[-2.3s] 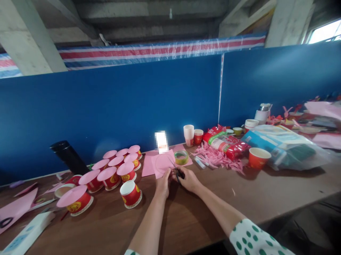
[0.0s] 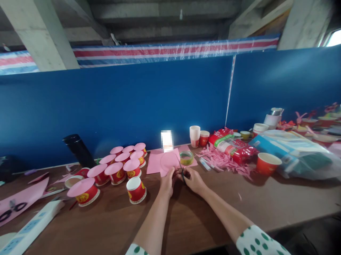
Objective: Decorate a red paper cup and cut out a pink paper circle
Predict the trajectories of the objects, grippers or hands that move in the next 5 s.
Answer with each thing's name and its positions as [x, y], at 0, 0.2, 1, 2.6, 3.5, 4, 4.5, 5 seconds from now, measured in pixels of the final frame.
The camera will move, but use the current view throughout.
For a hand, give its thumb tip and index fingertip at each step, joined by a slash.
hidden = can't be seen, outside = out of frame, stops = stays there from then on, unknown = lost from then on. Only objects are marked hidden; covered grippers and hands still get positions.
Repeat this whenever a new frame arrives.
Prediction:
right hand: [182, 176]/[184, 177] [180, 176]/[184, 176] [180, 174]/[178, 169] stops

